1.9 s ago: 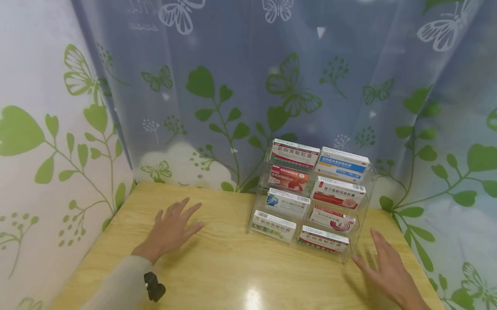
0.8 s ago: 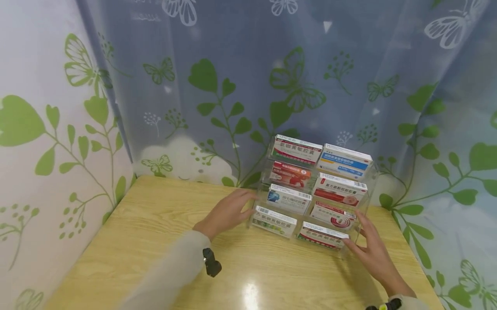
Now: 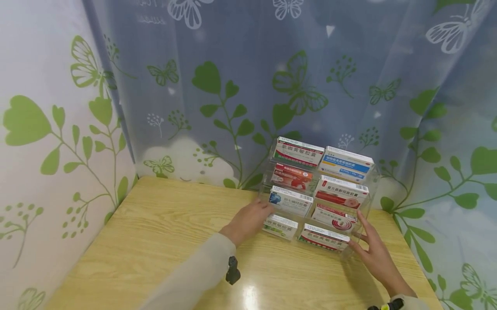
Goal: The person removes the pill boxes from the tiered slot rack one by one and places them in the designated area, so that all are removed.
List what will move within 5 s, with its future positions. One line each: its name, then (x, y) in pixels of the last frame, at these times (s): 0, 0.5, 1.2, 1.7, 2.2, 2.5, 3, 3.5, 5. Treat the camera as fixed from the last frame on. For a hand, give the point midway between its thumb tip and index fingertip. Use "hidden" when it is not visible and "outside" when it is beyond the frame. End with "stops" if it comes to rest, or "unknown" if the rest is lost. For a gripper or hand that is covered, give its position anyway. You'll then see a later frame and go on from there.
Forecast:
white pill box with green picture: (278, 226) (284, 221) (224, 191) (186, 204) (185, 204) (183, 200) (177, 197) stops
left hand: (268, 212) (274, 209) (217, 181) (184, 189) (179, 197) (177, 198) (172, 195) (187, 185) (312, 221)

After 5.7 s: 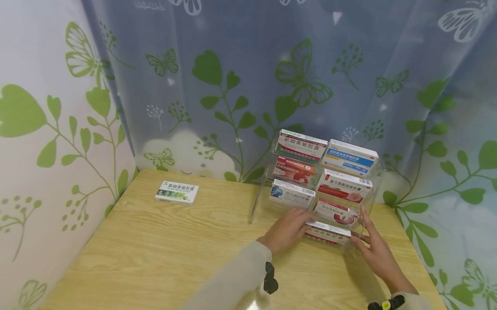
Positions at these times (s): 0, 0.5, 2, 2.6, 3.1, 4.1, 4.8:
pill box with magenta and green stripes: (328, 233) (313, 217) (217, 202) (218, 200) (215, 198) stops
left hand: (310, 220) (296, 203) (208, 186) (217, 208) (213, 206) (248, 184) (278, 183)

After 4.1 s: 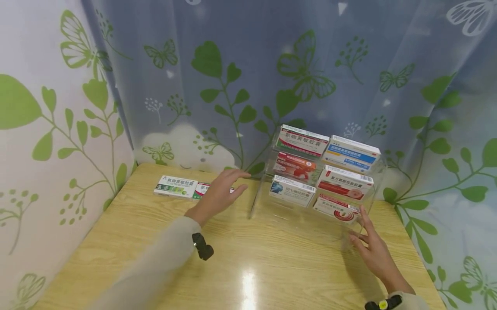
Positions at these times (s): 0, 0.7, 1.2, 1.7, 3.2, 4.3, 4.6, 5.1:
white pill box with blue picture: (292, 190) (292, 190) (296, 192) (297, 193) (178, 198) (167, 208) stops
left hand: (248, 180) (278, 179) (281, 183) (285, 182) (170, 183) (158, 193) (160, 199) (159, 199)

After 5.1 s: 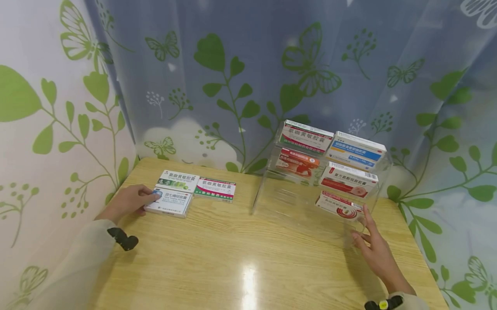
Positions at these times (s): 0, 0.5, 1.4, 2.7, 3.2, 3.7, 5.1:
white pill box with blue picture: (169, 201) (169, 202) (158, 200) stops
white pill box with red swirl: (339, 206) (339, 206) (339, 206) (340, 207) (337, 201) (310, 185) (209, 209)
left hand: (161, 194) (161, 193) (223, 166) (323, 195) (321, 193) (292, 176) (202, 194)

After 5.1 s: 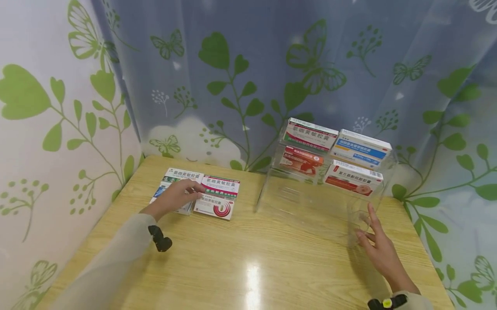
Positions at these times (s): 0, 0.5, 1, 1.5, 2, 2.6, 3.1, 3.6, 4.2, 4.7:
red-orange pill box: (301, 160) (301, 160) (301, 160) (301, 160) (301, 160) (301, 160) (301, 160) (301, 162) (304, 147) (247, 151)
left hand: (206, 192) (207, 201) (205, 202) (204, 203) (205, 201) (247, 162) (281, 151) (290, 152) (287, 142) (231, 146)

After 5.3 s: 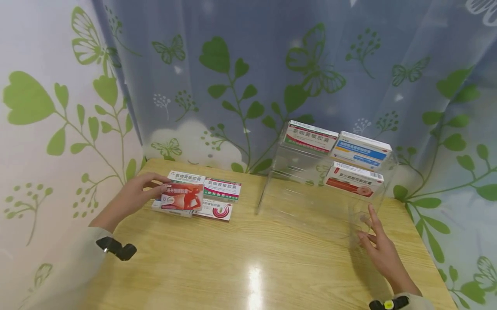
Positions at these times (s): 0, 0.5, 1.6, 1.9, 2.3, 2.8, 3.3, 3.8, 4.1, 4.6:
red-orange pill box: (182, 197) (166, 224) stops
left hand: (173, 184) (162, 207) (163, 202) (164, 201) (184, 182) (249, 161) (311, 160) (338, 167) stops

